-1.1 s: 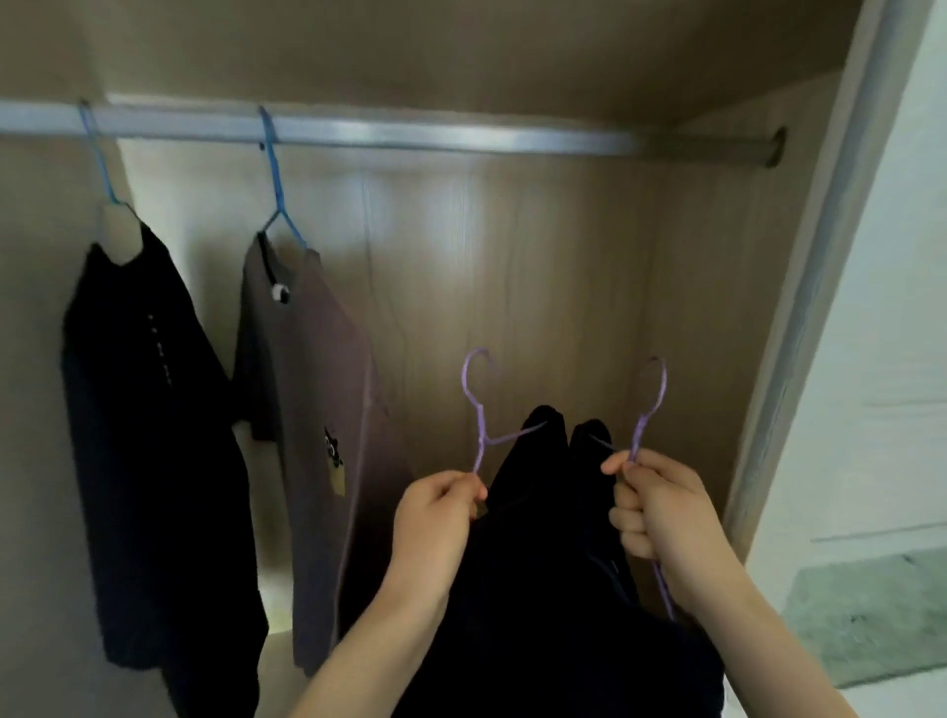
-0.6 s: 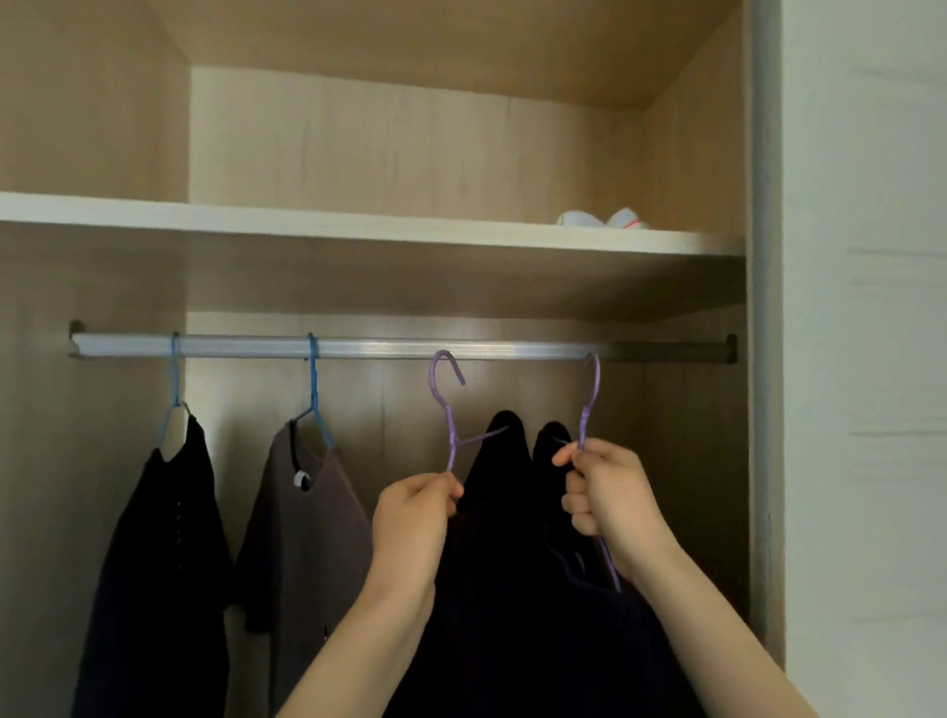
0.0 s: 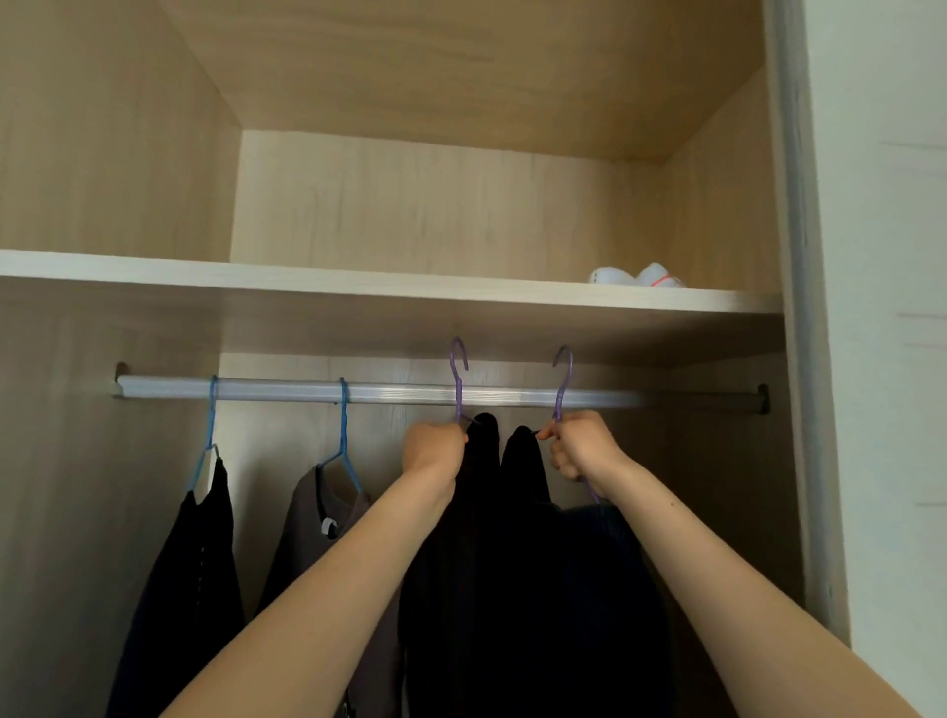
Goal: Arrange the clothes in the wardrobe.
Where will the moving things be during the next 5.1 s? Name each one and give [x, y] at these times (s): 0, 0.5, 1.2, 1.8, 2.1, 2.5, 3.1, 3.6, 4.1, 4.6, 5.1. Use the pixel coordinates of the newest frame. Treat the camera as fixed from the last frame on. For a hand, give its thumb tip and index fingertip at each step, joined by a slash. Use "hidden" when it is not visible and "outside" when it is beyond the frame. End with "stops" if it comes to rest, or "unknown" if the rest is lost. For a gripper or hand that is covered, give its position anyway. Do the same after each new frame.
black garment with white trim on purple hanger: [451, 592] [457, 586] [498, 603] [498, 603] [498, 603] [498, 603] [543, 611] [551, 623] stops
navy garment on purple hanger: [584, 607] [581, 596] [621, 615] [649, 630] [687, 628] [676, 652] stops
mauve T-shirt on blue hanger: [318, 555] [318, 555] [318, 555] [318, 555] [318, 555] [318, 555] [318, 555] [318, 555] [354, 673] [389, 685] [365, 674]
black T-shirt on blue hanger: [178, 600] [178, 600] [178, 600] [178, 600] [178, 600] [178, 600] [178, 600] [178, 600] [178, 600] [178, 600] [203, 703]
left hand: [460, 438]/[463, 440] [471, 458]/[478, 455] [486, 438]/[484, 451] [453, 389]/[442, 391] [451, 389]/[439, 391] [452, 387]/[443, 386] [451, 387]/[443, 389] [443, 388]/[444, 378] [359, 478]/[325, 454] [431, 505]/[416, 455] [241, 478]/[213, 465]
right hand: [562, 433]/[545, 438] [556, 448]/[541, 454] [569, 461]/[559, 467] [645, 475]/[643, 477] [655, 467]/[650, 477] [500, 441]/[518, 471] [553, 463]/[554, 483] [512, 410]/[522, 392] [474, 396]/[475, 400] [479, 392]/[475, 394] [477, 393]/[474, 384]

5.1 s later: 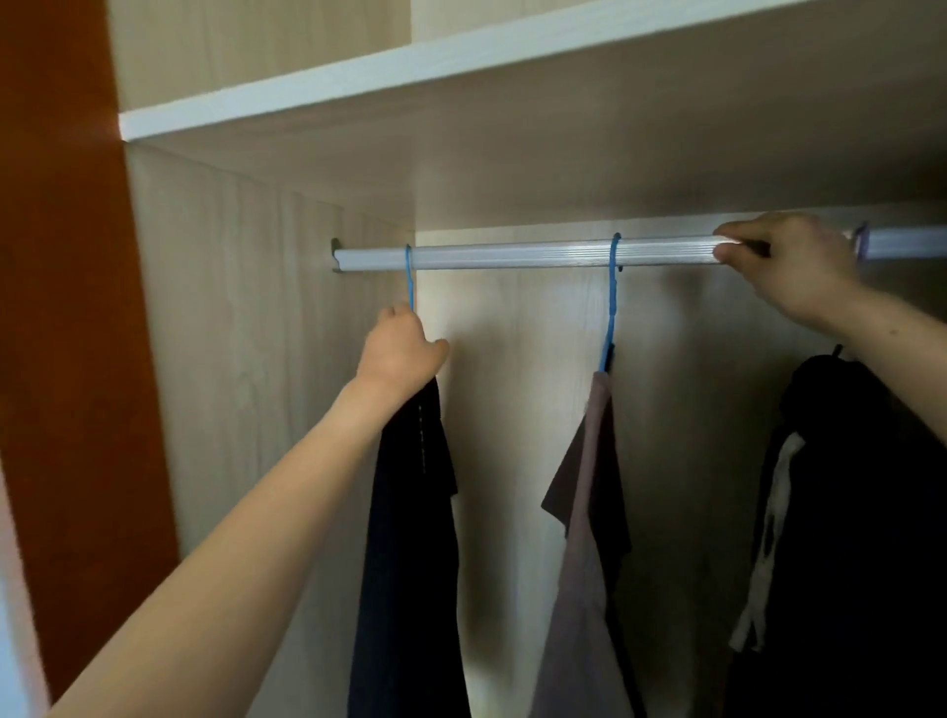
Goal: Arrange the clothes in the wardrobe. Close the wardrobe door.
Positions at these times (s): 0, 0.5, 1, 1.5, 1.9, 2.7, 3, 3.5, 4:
black T-shirt on blue hanger: [410, 548] [445, 519] [481, 406] outside stops
left hand: [437, 344]/[413, 331] [461, 374]/[462, 363] [467, 376]/[478, 347] [449, 417]/[450, 384] outside outside outside outside outside
right hand: [717, 244]/[710, 234] [721, 243]/[714, 230] [722, 242]/[712, 234] [741, 342]/[722, 318] outside outside outside outside outside

